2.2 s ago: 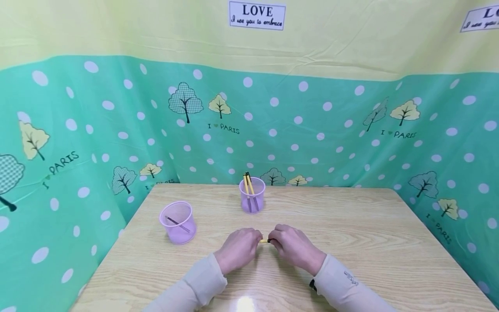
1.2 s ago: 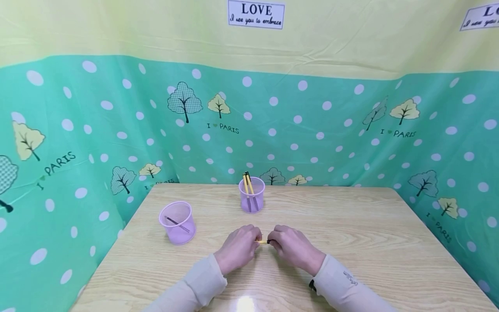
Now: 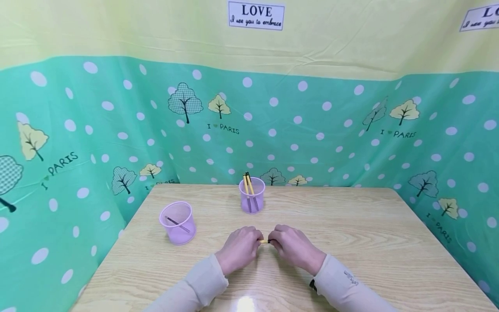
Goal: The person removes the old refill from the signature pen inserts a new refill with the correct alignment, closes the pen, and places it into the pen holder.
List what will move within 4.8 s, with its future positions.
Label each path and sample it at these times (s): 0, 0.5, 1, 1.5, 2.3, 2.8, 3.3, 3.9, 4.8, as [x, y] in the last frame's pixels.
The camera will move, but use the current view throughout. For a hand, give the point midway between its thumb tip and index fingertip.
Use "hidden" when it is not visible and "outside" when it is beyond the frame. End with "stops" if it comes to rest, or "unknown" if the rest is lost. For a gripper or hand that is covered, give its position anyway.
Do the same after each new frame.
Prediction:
left hand: [258, 245] [258, 245] [256, 246] [256, 246] [252, 234] [244, 229] [245, 231] [245, 232] [241, 231]

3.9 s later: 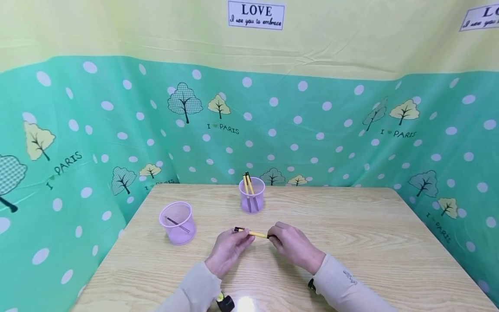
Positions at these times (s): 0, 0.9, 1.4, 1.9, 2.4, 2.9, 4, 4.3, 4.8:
yellow and black pen: [257, 234] [256, 233] [254, 231] [243, 227] [238, 222] [233, 216] [223, 194] [222, 191] [222, 187]
left hand: [244, 232] [241, 231] [239, 228] [229, 225] [222, 219] [218, 213] [208, 192] [208, 189] [209, 186]
right hand: [266, 240] [264, 241] [263, 240] [264, 236] [268, 224] [269, 212] [261, 200] [259, 199] [255, 198]

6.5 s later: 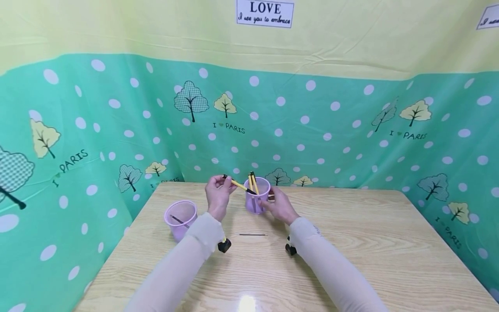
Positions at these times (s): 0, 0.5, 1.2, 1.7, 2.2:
yellow and black pen: [240, 185] [245, 187] [249, 190] stops
left hand: [226, 178] [232, 181] [237, 183] stops

